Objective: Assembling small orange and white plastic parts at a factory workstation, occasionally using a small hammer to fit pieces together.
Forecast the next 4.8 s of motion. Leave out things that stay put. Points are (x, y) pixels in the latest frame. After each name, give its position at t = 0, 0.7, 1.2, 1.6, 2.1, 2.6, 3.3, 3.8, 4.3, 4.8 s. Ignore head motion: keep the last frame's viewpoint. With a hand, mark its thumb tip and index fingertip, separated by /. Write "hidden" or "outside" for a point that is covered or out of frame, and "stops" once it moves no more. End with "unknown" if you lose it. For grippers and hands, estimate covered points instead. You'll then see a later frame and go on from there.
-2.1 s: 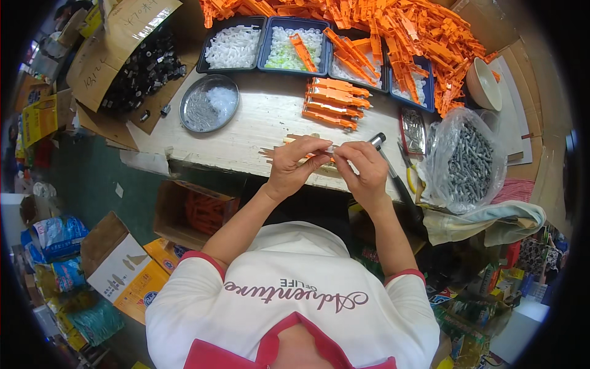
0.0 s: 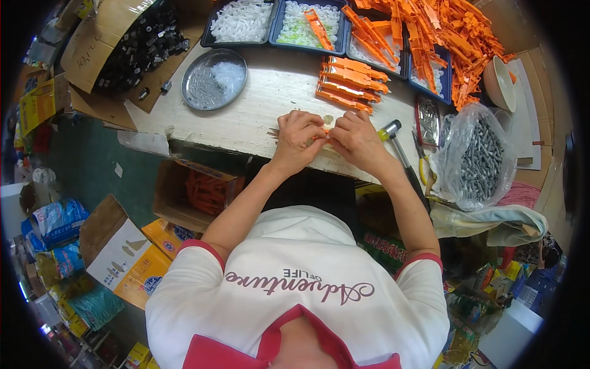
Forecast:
gray cylindrical pin: hidden hidden hidden hidden hidden hidden (481, 153) (465, 149) (335, 126) (331, 123)
tiny metal spring: hidden hidden hidden hidden hidden hidden hidden hidden (288, 105) (314, 119)
left hand: (324, 141)/(323, 137) (327, 138)/(326, 133) (326, 143)/(328, 139) (288, 71)/(291, 61) (233, 22)/(237, 21) (241, 13)/(236, 12) (222, 76)/(222, 71) (219, 88)/(221, 84) (280, 102)/(285, 98) (307, 112)/(310, 110)
right hand: (334, 143)/(335, 138) (377, 127)/(378, 124) (486, 160)/(488, 158) (467, 159)/(473, 155) (468, 161)/(472, 158) (477, 163)/(480, 163) (476, 147)/(480, 144) (457, 142)/(462, 136) (343, 138)/(350, 134) (341, 133)/(346, 131)

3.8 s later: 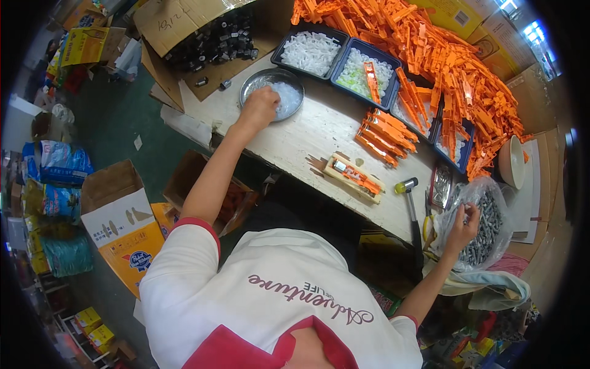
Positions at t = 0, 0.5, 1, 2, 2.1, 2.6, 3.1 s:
gray cylindrical pin: (467, 215) (367, 168) (365, 165) (377, 184) (375, 184) (368, 182) (368, 183)
tiny metal spring: hidden (334, 138) (352, 157) hidden hidden hidden hidden
left hand: (274, 104)/(277, 101) (330, 134)/(333, 133) (348, 150)/(351, 149) (354, 177)/(359, 168) (354, 180)/(359, 170) (354, 180)/(356, 171) (355, 179)/(355, 174)
right hand: (462, 208)/(468, 204) (371, 180)/(377, 178) (370, 176)/(375, 175) (380, 192)/(384, 183) (379, 190)/(383, 182) (374, 189)/(378, 181) (374, 190)/(378, 182)

